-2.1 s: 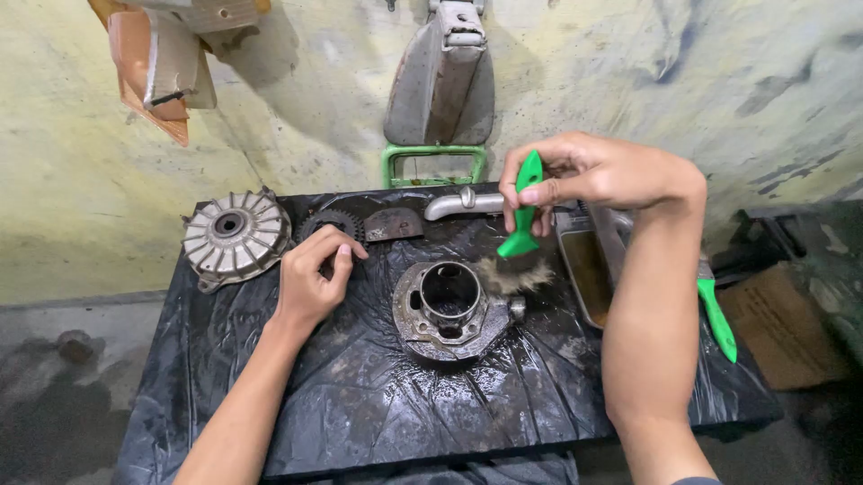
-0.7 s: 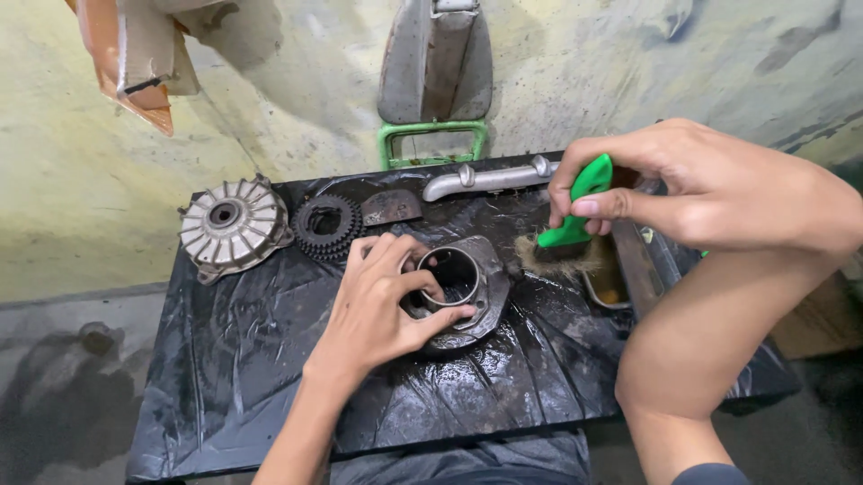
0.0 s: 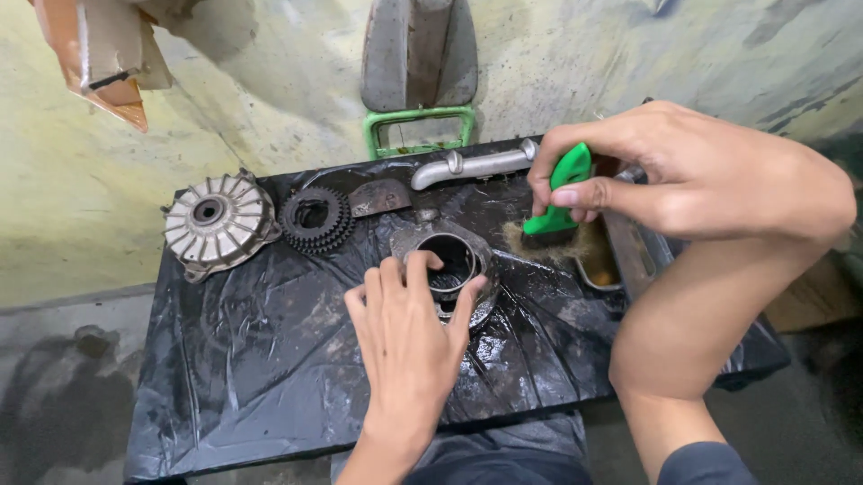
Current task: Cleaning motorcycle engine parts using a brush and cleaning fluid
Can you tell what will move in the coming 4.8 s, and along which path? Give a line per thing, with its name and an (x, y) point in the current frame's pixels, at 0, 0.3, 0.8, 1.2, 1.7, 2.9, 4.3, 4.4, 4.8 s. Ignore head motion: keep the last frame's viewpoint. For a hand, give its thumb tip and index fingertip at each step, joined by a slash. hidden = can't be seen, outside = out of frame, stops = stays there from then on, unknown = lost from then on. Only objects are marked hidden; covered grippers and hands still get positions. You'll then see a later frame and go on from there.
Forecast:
green-handled brush with splayed bristles: (558, 209) (544, 228) (476, 311) (506, 316) (582, 254) (572, 234) (498, 235) (498, 229) (512, 219)
left hand: (482, 282)/(436, 272) (456, 292)/(433, 275) (372, 194)/(369, 187) (337, 203)/(338, 202) (349, 210)/(351, 212) (333, 210)/(341, 212) (351, 214)/(358, 215) stops
right hand: (557, 198)/(544, 206) (540, 220)/(532, 222) (500, 290)/(489, 283) (549, 293)/(544, 288) (630, 230)/(636, 226) (617, 208)/(619, 204) (492, 217)/(480, 228) (491, 208)/(482, 219) (515, 202)/(499, 216)

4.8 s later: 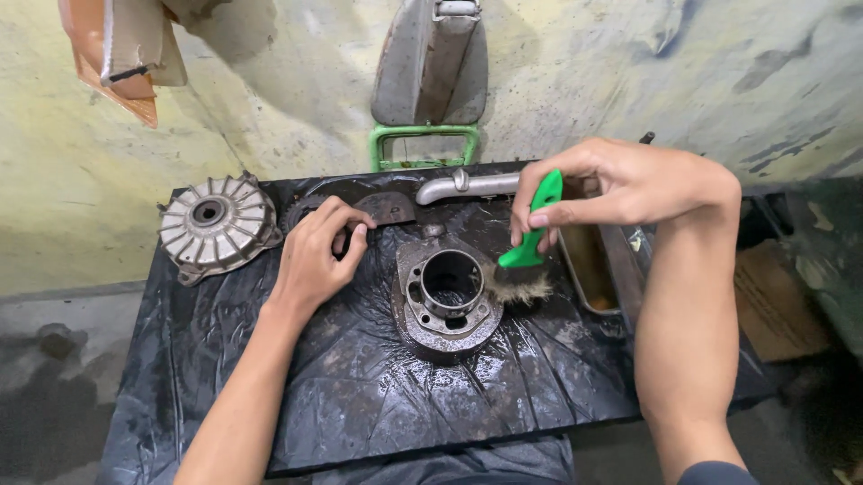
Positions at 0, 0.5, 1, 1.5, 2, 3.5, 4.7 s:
green-handled brush with splayed bristles: (531, 240) (533, 236) (532, 220) (515, 201) (496, 192) (502, 199) (494, 197)
right hand: (537, 223)/(518, 236) (535, 220)/(521, 230) (536, 191)/(521, 202) (518, 170)/(505, 182) (499, 159)/(492, 167) (481, 159)/(476, 172) (478, 159)/(469, 163)

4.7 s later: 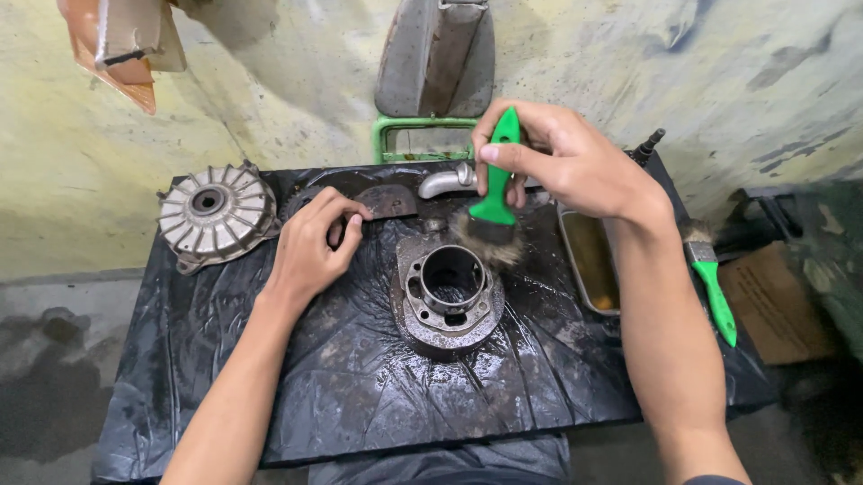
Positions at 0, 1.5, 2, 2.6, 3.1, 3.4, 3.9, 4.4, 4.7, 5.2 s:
green-handled brush with splayed bristles: (496, 191) (502, 190) (506, 199) (498, 194) (510, 212) (488, 183) (473, 178) (493, 191) (486, 188) (505, 197)
right hand: (481, 151)/(472, 156) (492, 149)/(479, 147) (486, 157)/(481, 160) (483, 150)/(476, 151) (480, 168)/(480, 171) (475, 139)/(470, 138) (475, 143)/(470, 144) (486, 153)/(483, 161) (485, 158)/(477, 160) (486, 159)/(487, 168)

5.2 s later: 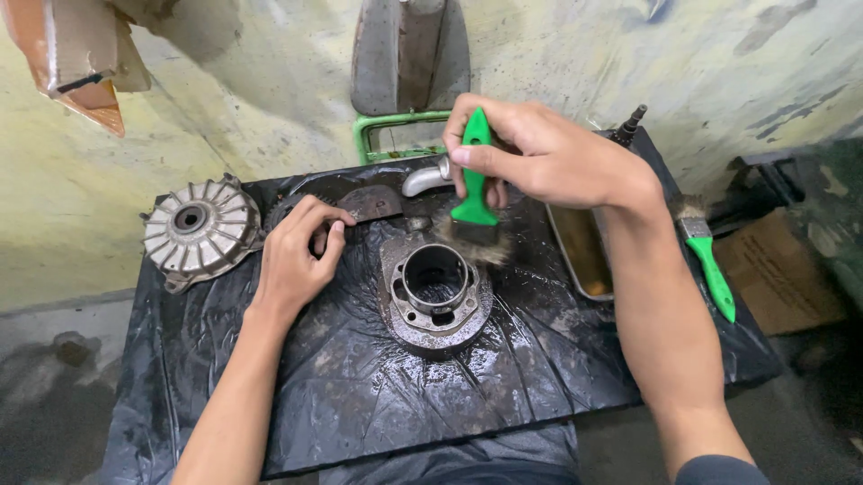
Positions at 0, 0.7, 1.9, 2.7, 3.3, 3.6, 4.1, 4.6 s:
green-handled brush with splayed bristles: (475, 191) (455, 193) (457, 188) (480, 196) (478, 189) (473, 194) (480, 197) (473, 195)
right hand: (450, 154)/(455, 163) (444, 169)/(439, 175) (447, 159)/(444, 162) (453, 156)/(461, 164) (453, 150)/(461, 160) (449, 157)/(457, 167) stops

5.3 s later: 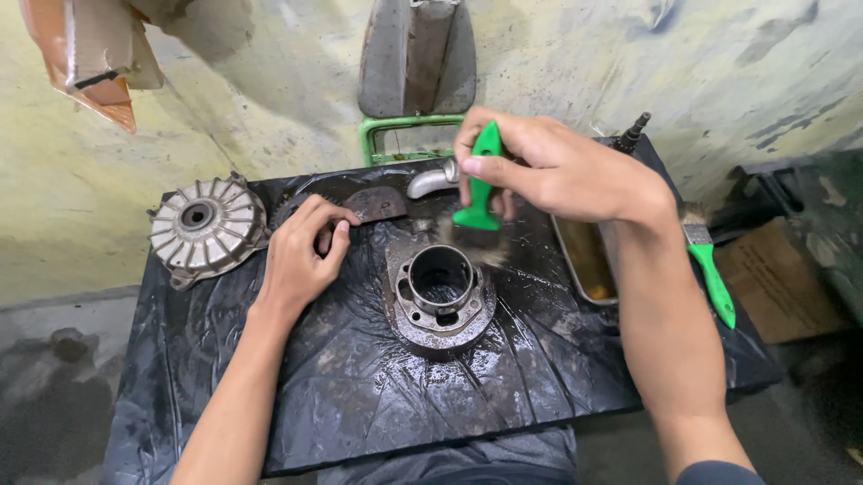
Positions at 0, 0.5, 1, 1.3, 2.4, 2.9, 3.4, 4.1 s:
green-handled brush with splayed bristles: (480, 197) (474, 198) (446, 189) (493, 212) (487, 207) (483, 203) (422, 220) (491, 255)
right hand: (462, 163)/(466, 175) (459, 168)/(463, 175) (444, 165)/(440, 166) (464, 179)/(475, 191) (459, 170)/(469, 185) (457, 173)/(461, 182) (433, 196)/(423, 207) (461, 229)/(478, 240)

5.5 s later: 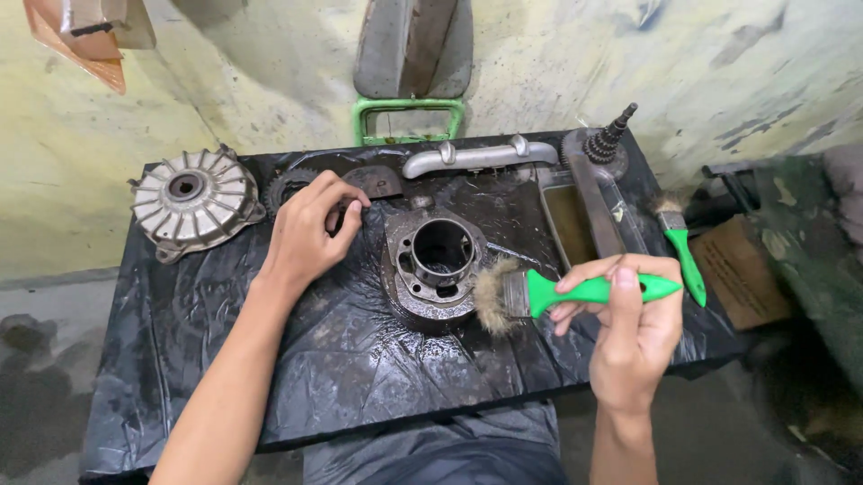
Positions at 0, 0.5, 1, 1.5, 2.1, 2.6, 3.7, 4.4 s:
green-handled brush with splayed bristles: (573, 291) (521, 311) (484, 319) (491, 326) (486, 327) (555, 325) (583, 312) (522, 328)
right hand: (626, 272)/(616, 277) (556, 296)/(566, 291) (502, 318)/(526, 306) (508, 323)/(535, 312) (504, 331)/(532, 327) (580, 316)/(609, 316) (610, 293)/(633, 303) (536, 348)/(543, 343)

